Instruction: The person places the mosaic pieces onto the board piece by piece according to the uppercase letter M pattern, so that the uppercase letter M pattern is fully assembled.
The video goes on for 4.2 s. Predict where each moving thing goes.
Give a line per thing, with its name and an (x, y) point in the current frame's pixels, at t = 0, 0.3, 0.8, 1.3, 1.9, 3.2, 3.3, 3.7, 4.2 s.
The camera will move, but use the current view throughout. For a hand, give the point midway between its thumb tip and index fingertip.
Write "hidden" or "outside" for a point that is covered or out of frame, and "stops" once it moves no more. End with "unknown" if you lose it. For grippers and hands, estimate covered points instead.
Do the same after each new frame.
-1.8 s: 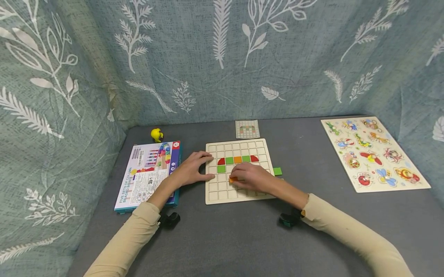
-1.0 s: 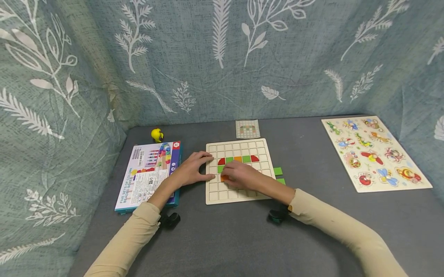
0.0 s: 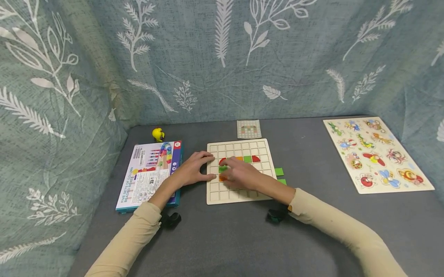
right hand: (215, 178) (234, 175) (266, 174) (271, 174) (273, 178) (274, 183) stops

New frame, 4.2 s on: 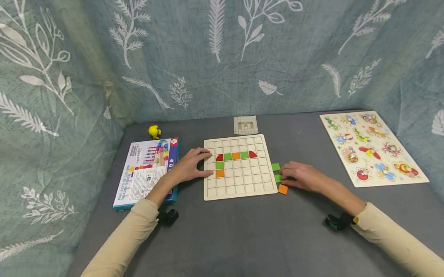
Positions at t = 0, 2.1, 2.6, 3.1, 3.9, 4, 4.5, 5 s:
green square mosaic tile: (278, 178) (275, 172) (272, 171) (272, 168) (263, 165) (262, 165) (257, 162) (255, 161)
right hand: (273, 182) (267, 174) (263, 171) (263, 170) (254, 167) (253, 167) (249, 164) (247, 163)

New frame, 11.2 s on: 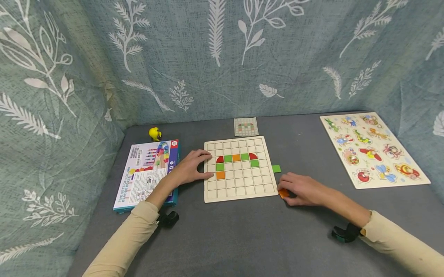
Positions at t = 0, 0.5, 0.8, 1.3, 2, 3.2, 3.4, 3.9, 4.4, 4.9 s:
orange square mosaic tile: (284, 193) (285, 188) (284, 183) (282, 181) (275, 178) (266, 173) (265, 172) (261, 171) (257, 172) (256, 171)
right hand: (270, 193) (271, 187) (270, 184) (269, 182) (263, 179) (254, 175) (253, 174) (250, 173) (247, 173) (246, 173)

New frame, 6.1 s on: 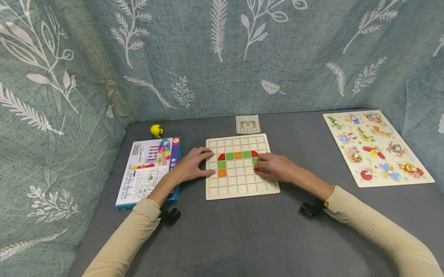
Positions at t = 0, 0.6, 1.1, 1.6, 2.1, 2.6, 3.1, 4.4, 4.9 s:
right hand: (247, 172) (259, 168) (264, 168) (265, 168) (265, 169) (265, 169) (265, 168) (268, 165) (267, 164)

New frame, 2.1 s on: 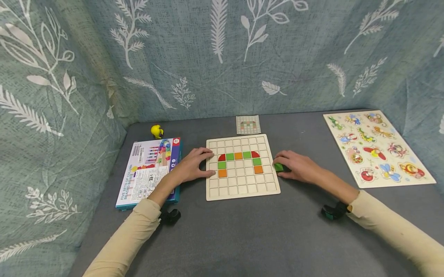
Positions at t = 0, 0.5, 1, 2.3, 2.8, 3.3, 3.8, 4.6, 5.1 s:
green square mosaic tile: (279, 167) (278, 168) (278, 167) (282, 164) (282, 163) (280, 163) (277, 163) (270, 163) (265, 163)
right hand: (265, 169) (265, 170) (265, 168) (268, 166) (268, 165) (267, 164) (264, 164) (258, 165) (253, 165)

